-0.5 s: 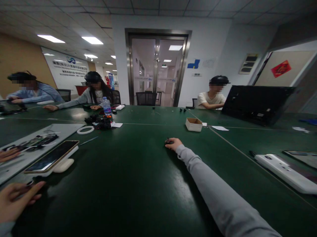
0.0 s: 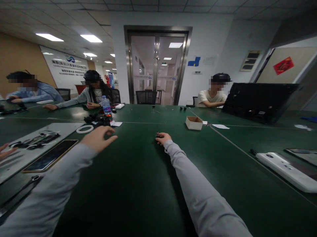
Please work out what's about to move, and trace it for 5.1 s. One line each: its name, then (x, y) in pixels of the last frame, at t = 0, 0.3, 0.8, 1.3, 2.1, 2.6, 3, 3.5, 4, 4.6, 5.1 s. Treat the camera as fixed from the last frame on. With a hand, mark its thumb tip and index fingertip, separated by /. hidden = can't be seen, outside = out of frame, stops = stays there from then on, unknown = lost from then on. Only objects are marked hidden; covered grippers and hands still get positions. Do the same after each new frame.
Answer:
small black cylindrical part: (158, 136) (156, 136) (151, 137) stops

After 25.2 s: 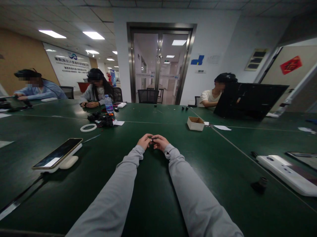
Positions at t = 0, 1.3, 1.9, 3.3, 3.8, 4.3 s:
small black cylindrical part: (152, 142) (153, 137) (122, 145) (48, 185) stops
small black cylindrical part: (262, 183) (262, 183) (262, 183) (176, 143) (153, 138) (152, 137)
left hand: (151, 139)/(153, 137) (153, 137)/(152, 135) (126, 144)/(125, 142) unknown
right hand: (153, 141)/(153, 138) (152, 140)/(155, 133) (168, 167)/(165, 148) (173, 146)/(174, 145) (150, 141)/(151, 139) (152, 138)/(153, 135)

